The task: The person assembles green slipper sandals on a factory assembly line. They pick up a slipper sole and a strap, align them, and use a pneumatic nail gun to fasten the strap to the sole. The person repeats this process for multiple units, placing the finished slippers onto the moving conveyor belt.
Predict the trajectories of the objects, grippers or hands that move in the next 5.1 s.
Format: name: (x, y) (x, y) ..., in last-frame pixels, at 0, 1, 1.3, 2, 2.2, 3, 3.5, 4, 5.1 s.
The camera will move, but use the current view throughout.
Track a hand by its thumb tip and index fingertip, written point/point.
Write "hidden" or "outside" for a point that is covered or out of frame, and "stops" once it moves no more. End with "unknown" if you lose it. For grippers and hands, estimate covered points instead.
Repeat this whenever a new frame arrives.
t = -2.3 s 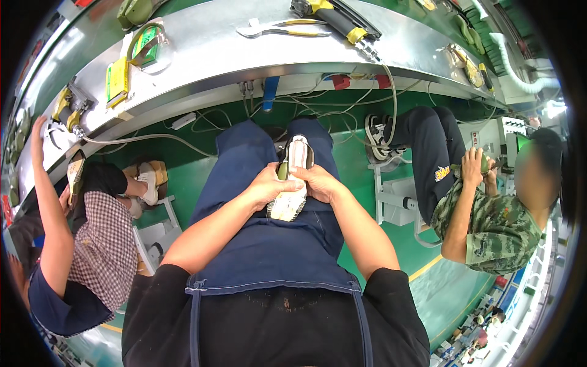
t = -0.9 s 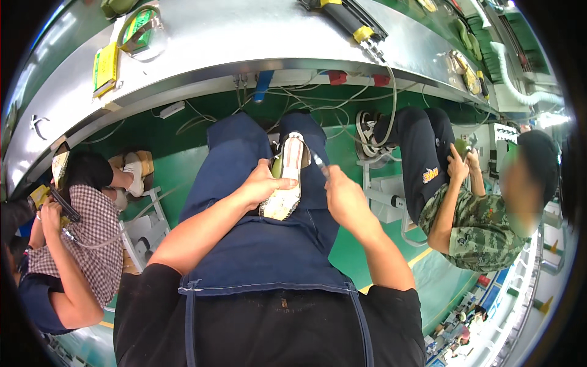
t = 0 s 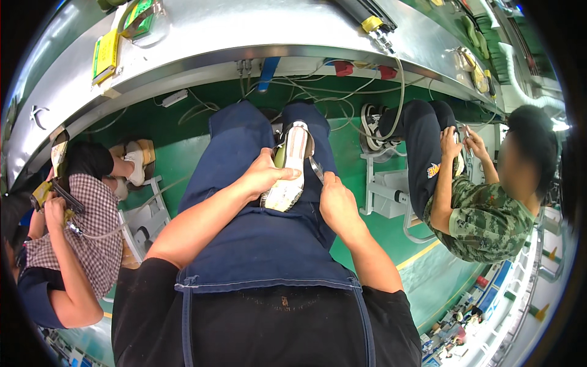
yellow-handled pliers: (320, 174) (324, 186) (333, 179) outside (354, 14) hidden hidden hidden (312, 157)
yellow and black pneumatic nail gun: (365, 14) (365, 14) (365, 14) outside (347, 11) (342, 172) (354, 149) (349, 24) (357, 27)
left hand: (298, 171)/(281, 158) (304, 145)/(286, 163) (301, 155)/(282, 160) (298, 158)/(274, 158) (298, 156)/(274, 158) (297, 155)/(273, 155) (294, 156)/(272, 154) (291, 167)/(275, 140) (284, 145)/(282, 125)
right hand: (328, 187)/(329, 181) (324, 187)/(328, 177) (324, 185)/(325, 175) (336, 9)/outside (344, 23)/(356, 11) (344, 193)/(343, 180) (355, 174)/(355, 157) (354, 33)/(362, 15) (310, 172)/(318, 166)

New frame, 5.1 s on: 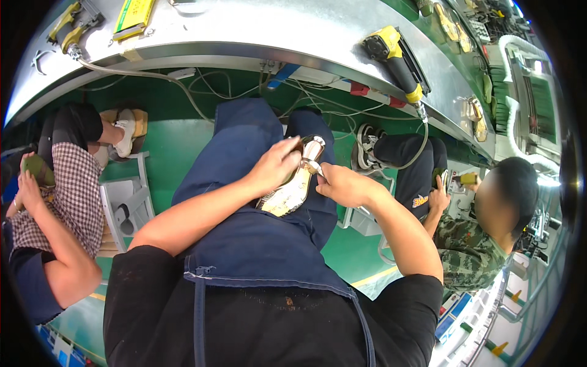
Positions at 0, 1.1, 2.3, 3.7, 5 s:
green sandal on last with metallic strap: (293, 179) (292, 177) (290, 175) (288, 177) (304, 173)
yellow-handled pliers: (321, 172) (321, 178) (399, 51) hidden (357, 51)
yellow and black pneumatic nail gun: (396, 62) (396, 62) (391, 51) (356, 159) (404, 52)
left hand: (300, 155)/(299, 134) (318, 130)/(324, 143) (306, 159)/(295, 152) (306, 182)/(294, 157) (303, 192)/(311, 125)
right hand: (321, 187)/(327, 182) (334, 187)/(329, 181) (388, 66)/(402, 51) (362, 183)/(360, 165) (317, 215)/(335, 199)

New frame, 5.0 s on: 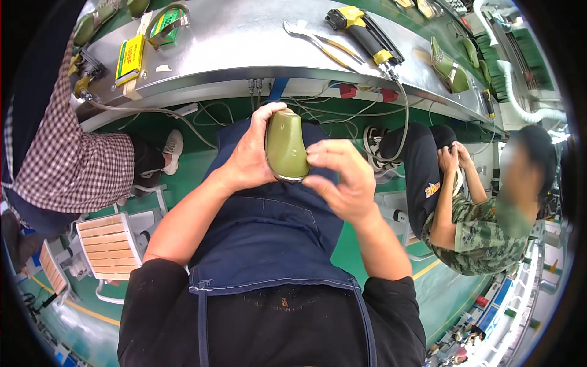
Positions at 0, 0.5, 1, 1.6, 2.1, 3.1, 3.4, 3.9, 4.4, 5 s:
green sandal on last with metallic strap: (286, 145) (298, 187) (289, 210) (281, 213) (275, 199) (157, 79) (142, 4) outside (117, 1) (117, 1)
metallic looped sandal strap: (168, 26) (168, 26) (168, 26) (168, 26) (168, 26) (168, 26) (168, 26) (168, 26) (168, 26) (113, 10)
left hand: (297, 172)/(285, 106) (304, 177)/(299, 124) (298, 220)/(298, 157) (282, 199)/(292, 175) (285, 204)/(282, 155) (170, 77)/(159, 28) (149, 45)/(128, 28) (156, 49)/(148, 39) (154, 51)/(143, 41) (150, 48)/(145, 43)
right hand: (303, 178)/(311, 155) (299, 214)/(316, 218) (302, 204)/(303, 157) (279, 226)/(296, 161) (277, 212)/(292, 154) (174, 90)/(188, 42) outside/(147, 4) (128, 2)/outside (128, 20)/(139, 5) (127, 2)/(131, 7)

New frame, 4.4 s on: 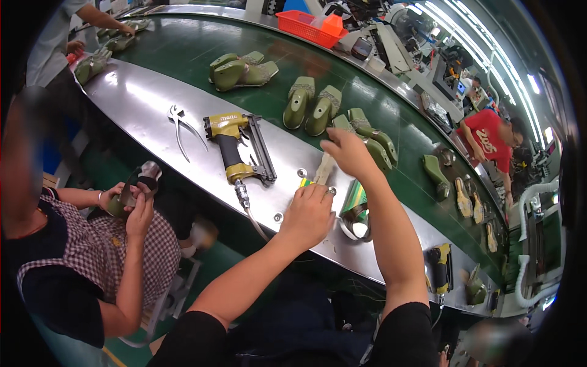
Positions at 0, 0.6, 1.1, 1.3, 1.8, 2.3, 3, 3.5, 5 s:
yellow-handled pliers: (417, 271) (417, 271) (417, 271) (417, 271) (421, 267) (451, 269) (457, 277) stops
yellow and black pneumatic nail gun: (440, 268) (440, 268) (440, 268) (440, 268) (444, 271) (457, 277) (463, 277) stops
metallic looped sandal strap: (358, 220) (350, 162) (308, 151) (312, 146) (312, 146) hidden hidden hidden hidden
green sandal on last with glitter band: (463, 197) (463, 197) (463, 197) (463, 197) (463, 197) (463, 197) (463, 197) (460, 191) (442, 237)
green last with block-heeled sandal: (437, 176) (437, 176) (437, 176) (437, 176) (437, 176) (437, 176) (432, 167) (427, 162) (427, 162)
left hand: (333, 215)/(332, 198) (333, 210)/(331, 200) (329, 211)/(329, 196) (329, 211)/(327, 197) (332, 219)/(335, 213) (414, 262)/(420, 256) (417, 233)/(420, 222) (418, 241)/(424, 228) (444, 227)/(435, 214)
right hand: (323, 148)/(332, 133) (359, 161)/(353, 162) (314, 152)/(315, 155) (333, 167)/(342, 153) (412, 270)/(436, 252) (444, 264)/(456, 254) (436, 184)/(433, 182) (458, 199)/(470, 205) (452, 265)/(458, 252)

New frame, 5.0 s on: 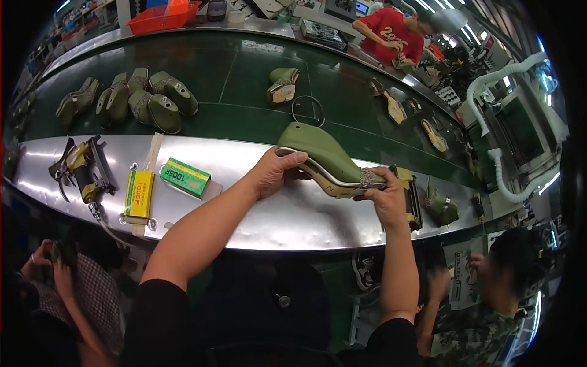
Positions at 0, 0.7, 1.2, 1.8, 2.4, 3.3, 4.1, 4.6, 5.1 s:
green sandal on last with glitter band: (328, 161) (299, 201) (311, 200) (309, 215) (309, 215) (319, 203) (325, 277) (288, 324) (290, 320)
metallic looped sandal strap: (308, 111) (304, 110) (357, 141) (281, 265) (324, 306) (333, 245) (343, 317) (305, 315) (304, 307)
left hand: (305, 149)/(306, 137) (285, 226)/(286, 196) (309, 241)/(300, 209) (269, 239)/(276, 218) (297, 287)/(304, 277) (313, 212)/(324, 192) (316, 292)/(349, 246) (301, 319)/(292, 312) (298, 310)/(298, 312)
right hand: (364, 191)/(367, 171) (312, 137)/(306, 121) (340, 137)/(345, 125) (312, 228)/(321, 201) (349, 234)/(335, 211) (313, 229)/(340, 202) (347, 290)/(336, 258) (304, 308)/(306, 296) (301, 299)/(299, 295)

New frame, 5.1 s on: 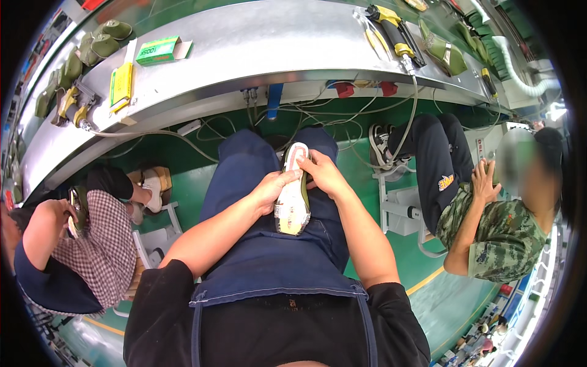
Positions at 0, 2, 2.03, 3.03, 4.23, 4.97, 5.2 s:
yellow-handled pliers: (372, 34) (372, 34) (372, 34) (372, 34) (371, 29) (337, 183) (334, 183)
left hand: (298, 172)/(301, 178) (292, 147)/(294, 138) (292, 146)/(294, 138) (300, 192)/(298, 177) (299, 191)/(286, 167) (301, 188)/(293, 164) (300, 188)/(292, 163)
right hand: (297, 157)/(298, 158) (302, 152)/(304, 143) (302, 151)/(304, 143) (291, 173)/(292, 174) (364, 37)/(377, 30) (353, 198)/(349, 181) (351, 198)/(347, 179)

